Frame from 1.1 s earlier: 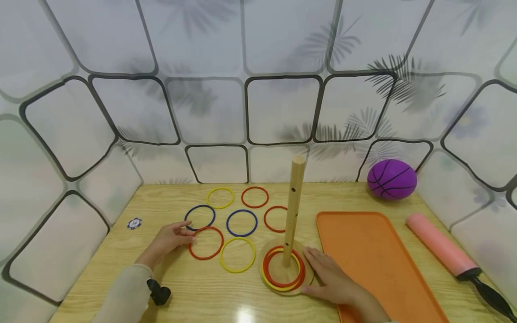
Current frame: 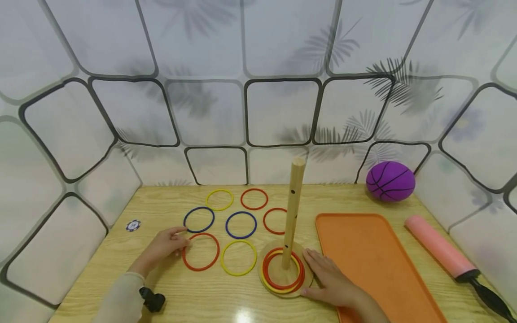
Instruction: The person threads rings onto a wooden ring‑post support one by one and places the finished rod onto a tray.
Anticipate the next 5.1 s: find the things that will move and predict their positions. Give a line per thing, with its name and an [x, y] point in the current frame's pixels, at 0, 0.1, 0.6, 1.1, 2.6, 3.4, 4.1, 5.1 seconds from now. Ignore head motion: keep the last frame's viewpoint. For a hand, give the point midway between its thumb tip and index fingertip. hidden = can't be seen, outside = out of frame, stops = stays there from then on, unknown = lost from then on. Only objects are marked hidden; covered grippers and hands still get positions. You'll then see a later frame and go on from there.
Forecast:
red plastic ring: [201, 252] [201, 250] [208, 247] [217, 243] [272, 192] [295, 181] [289, 206] [281, 246]
left hand: [190, 233] [189, 234] [193, 241] [200, 236] [245, 178] [268, 172] [267, 195] [263, 239]

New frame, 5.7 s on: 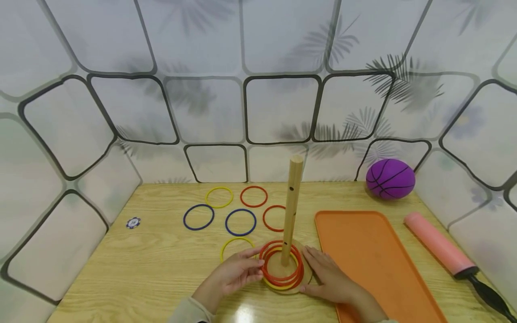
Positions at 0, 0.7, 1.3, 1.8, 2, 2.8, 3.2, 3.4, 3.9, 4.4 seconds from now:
left hand: [265, 254] [259, 258] [241, 253] [225, 240] [230, 242] [236, 254] [235, 252] [236, 253] [236, 253] [232, 250]

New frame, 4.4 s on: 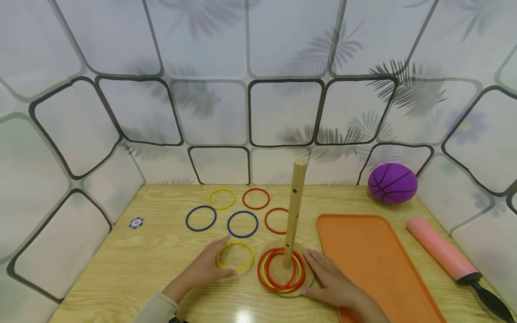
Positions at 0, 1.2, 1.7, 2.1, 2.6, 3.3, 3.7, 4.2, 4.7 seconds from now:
yellow plastic ring: [235, 257] [246, 238] [250, 220] [247, 192] [255, 172] [287, 164] [292, 181] [290, 203] [288, 230]
left hand: [234, 252] [243, 233] [244, 215] [239, 188] [248, 169] [279, 161] [285, 177] [283, 198] [283, 226]

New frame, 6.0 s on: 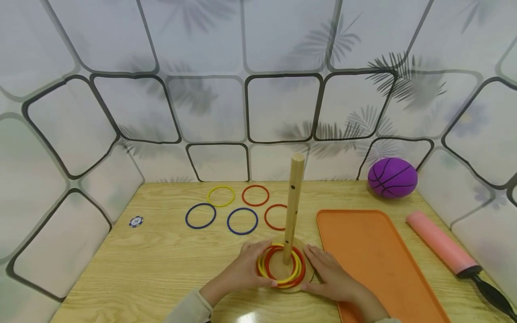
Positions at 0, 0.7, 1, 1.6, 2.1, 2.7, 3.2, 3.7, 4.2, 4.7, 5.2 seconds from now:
blue plastic ring: [200, 215] [200, 215] [200, 215] [200, 215] [201, 215] [197, 216] [205, 217] [219, 218] [232, 209] [248, 173] [287, 163]
left hand: [275, 261] [236, 232] [210, 215] [203, 208] [201, 213] [197, 213] [207, 215] [222, 216] [234, 208] [245, 171] [282, 162]

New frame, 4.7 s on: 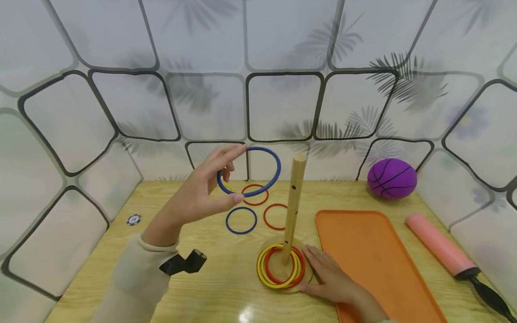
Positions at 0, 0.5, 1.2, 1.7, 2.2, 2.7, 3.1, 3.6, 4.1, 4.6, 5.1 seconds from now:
blue plastic ring: [249, 172] [287, 162] [287, 193] [280, 217] [281, 239] [276, 248] [274, 255] stops
left hand: [246, 170] [282, 161] [282, 191] [277, 215] [278, 233] [275, 243] [272, 248] [270, 255] [254, 245] [231, 219] [216, 195]

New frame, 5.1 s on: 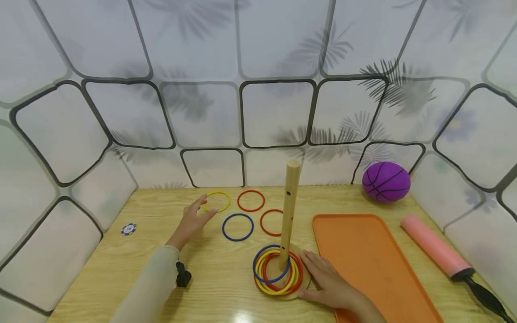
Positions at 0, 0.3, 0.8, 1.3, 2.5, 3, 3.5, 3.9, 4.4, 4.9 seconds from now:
yellow plastic ring: [216, 202] [216, 202] [217, 201] [218, 201] [219, 210] [229, 211] [229, 201] [235, 182] [269, 167] [289, 175]
left hand: [212, 201] [215, 198] [216, 197] [216, 197] [219, 207] [230, 207] [231, 197] [238, 177] [266, 164] [286, 171]

